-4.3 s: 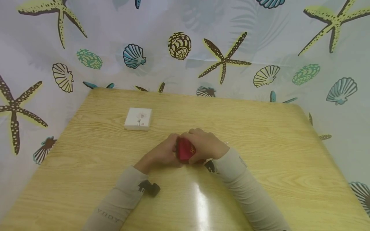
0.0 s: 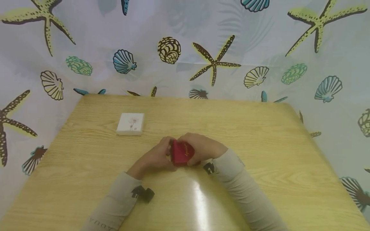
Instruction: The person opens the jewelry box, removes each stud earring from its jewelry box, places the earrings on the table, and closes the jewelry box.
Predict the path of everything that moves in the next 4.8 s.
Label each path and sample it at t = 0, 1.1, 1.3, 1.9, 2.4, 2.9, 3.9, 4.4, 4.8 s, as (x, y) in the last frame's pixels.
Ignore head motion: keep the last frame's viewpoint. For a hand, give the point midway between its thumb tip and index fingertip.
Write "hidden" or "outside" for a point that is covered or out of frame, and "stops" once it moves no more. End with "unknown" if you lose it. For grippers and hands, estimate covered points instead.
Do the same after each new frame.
red jewelry box lid: (184, 152) (217, 126) (220, 127) stops
red jewelry box base: (183, 164) (216, 135) (219, 136) stops
white jewelry box lid: (131, 123) (131, 123) (131, 123) (131, 123) (132, 123) (136, 126) (157, 144) (173, 155) (182, 161)
left hand: (179, 153) (149, 132) (138, 125) (129, 122) (133, 122) (136, 126) (155, 141) (170, 152) (178, 158)
right hand: (184, 151) (214, 126) (217, 126) stops

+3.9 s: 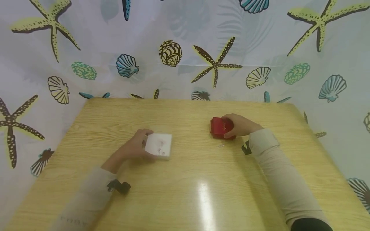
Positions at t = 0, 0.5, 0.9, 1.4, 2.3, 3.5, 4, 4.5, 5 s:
white jewelry box lid: (158, 145) (175, 156) (184, 162) (183, 163) (182, 161) (183, 157) (188, 135) (191, 126) (192, 126)
white jewelry box base: hidden hidden hidden (182, 177) (182, 175) (183, 172) (186, 161) stops
left hand: (157, 143) (172, 153) (180, 159) (176, 160) stops
right hand: (222, 126) (222, 126) (222, 127) (200, 141) (183, 160) (185, 158) (189, 137) (193, 125) (193, 126)

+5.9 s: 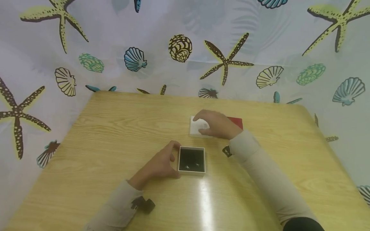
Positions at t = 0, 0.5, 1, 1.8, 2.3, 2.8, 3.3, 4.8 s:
small stud earring: (197, 164) (197, 164) (197, 164) (197, 163) (207, 153) (227, 151) stops
right hand: (197, 126) (199, 152) (199, 162) (199, 161) (210, 152) (228, 150) (231, 147) (192, 161)

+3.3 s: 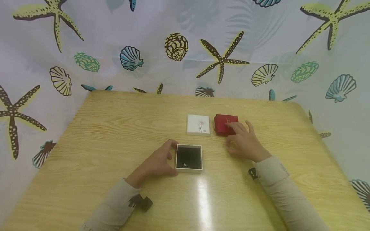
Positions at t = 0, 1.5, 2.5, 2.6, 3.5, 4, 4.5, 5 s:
small stud earring: (184, 165) (184, 165) (184, 164) (184, 164) (203, 146) (219, 145) (222, 145) (222, 146)
right hand: (228, 145) (189, 159) (186, 162) (186, 162) (205, 145) (220, 145) (223, 144) (224, 144)

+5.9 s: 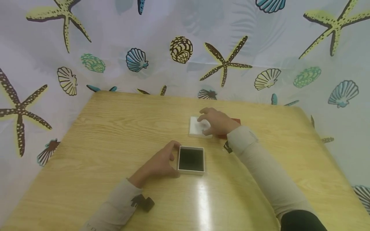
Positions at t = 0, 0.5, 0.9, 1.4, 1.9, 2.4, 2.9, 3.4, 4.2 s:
white jewelry box lid: (199, 126) (198, 126) (198, 127) (195, 133) (191, 149) (189, 156) (189, 158) stops
white jewelry box base: (191, 160) (191, 160) (192, 160) (192, 159) (191, 165) (190, 170) (188, 172) stops
right hand: (201, 126) (195, 127) (195, 126) (191, 133) (188, 147) (186, 155) (185, 157) (185, 158) (195, 157)

